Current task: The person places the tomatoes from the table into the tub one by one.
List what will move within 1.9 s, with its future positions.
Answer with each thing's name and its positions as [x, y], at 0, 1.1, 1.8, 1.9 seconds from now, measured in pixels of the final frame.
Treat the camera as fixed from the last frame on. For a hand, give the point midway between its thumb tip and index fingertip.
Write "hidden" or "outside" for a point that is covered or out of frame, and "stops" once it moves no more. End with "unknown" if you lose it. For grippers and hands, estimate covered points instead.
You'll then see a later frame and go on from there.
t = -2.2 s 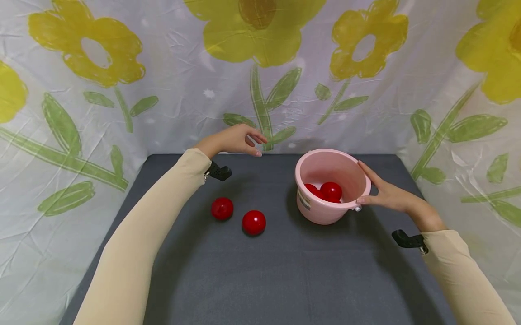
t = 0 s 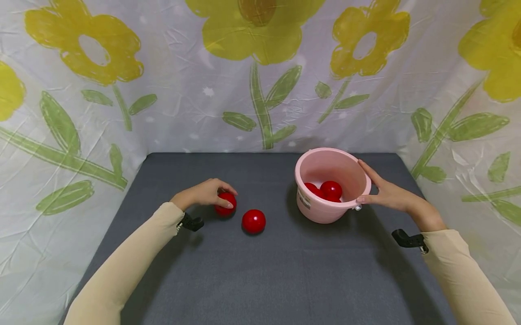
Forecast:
red tomato: [225, 204] [243, 155] [263, 147] hidden
left hand: [230, 200] [250, 153] [271, 143] unknown

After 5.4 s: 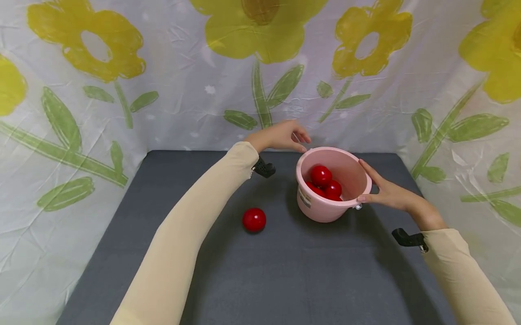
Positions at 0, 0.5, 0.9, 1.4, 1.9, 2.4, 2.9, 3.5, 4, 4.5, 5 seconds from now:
red tomato: [254, 220] [254, 220] [254, 220] [254, 220] [254, 219] [255, 218] [263, 207] [276, 183] [296, 164] [319, 160] [331, 158]
left hand: [303, 148] [281, 167] [271, 180] [264, 205] [260, 218] [259, 221] [267, 208] [280, 184] [301, 165] [324, 159] [336, 157]

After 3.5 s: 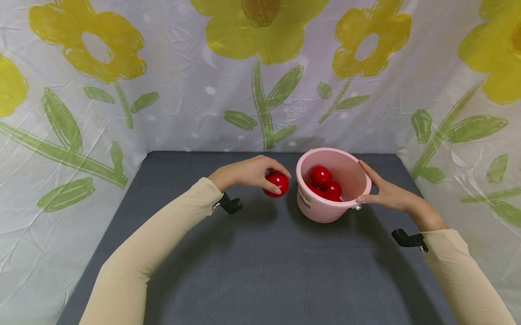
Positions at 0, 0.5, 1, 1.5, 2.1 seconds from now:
red tomato: [276, 183] [296, 164] [319, 160] [331, 158] [342, 170]
left hand: [280, 185] [301, 165] [324, 160] [336, 158] [346, 170]

